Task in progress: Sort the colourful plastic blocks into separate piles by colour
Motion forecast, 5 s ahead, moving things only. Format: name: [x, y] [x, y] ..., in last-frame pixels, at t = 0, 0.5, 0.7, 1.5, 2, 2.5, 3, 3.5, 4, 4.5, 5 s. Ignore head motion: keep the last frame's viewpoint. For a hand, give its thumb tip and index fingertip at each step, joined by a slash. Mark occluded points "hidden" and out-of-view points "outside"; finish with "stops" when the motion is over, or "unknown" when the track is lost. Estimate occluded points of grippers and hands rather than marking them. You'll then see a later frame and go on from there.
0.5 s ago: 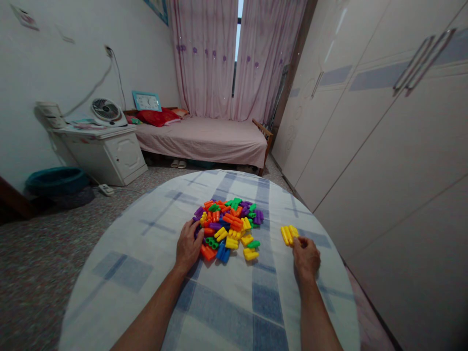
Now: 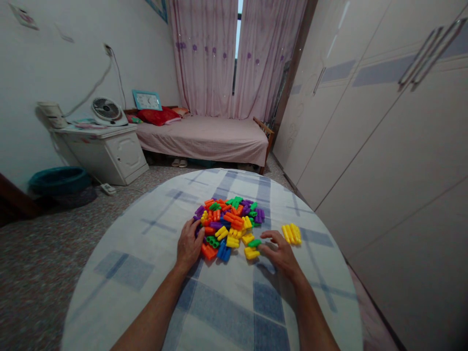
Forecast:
yellow plastic block: [252, 253] [250, 249] [260, 238] [288, 241] [305, 243] stops
yellow plastic block: [248, 238] [248, 238] [248, 238] [248, 238] [248, 238] [246, 240] [279, 233] [292, 241] [295, 248] stops
right hand: [263, 244]/[262, 238] [252, 252]/[248, 245] [261, 239]/[259, 235] unknown

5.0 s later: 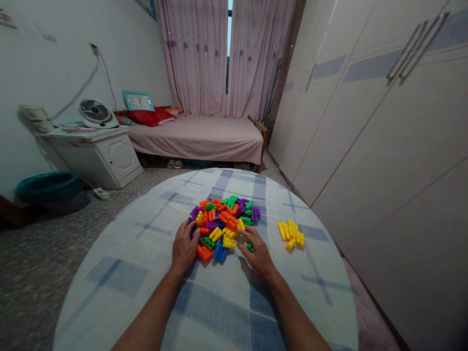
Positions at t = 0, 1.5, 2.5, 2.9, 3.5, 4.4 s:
yellow plastic block: [241, 225] [290, 236] stops
purple plastic block: hidden hidden [192, 227] [192, 227] [191, 230] [178, 241]
left hand: [198, 229]/[197, 222] [198, 229]/[198, 222] [197, 229]/[197, 222] [188, 228]/[192, 223] [195, 231]/[195, 219] [181, 243]/[186, 232]
right hand: [242, 244]/[237, 230] [255, 241]/[251, 235] [248, 246]/[246, 232] [255, 236]/[252, 230] [255, 238]/[251, 232] [256, 239]/[253, 234]

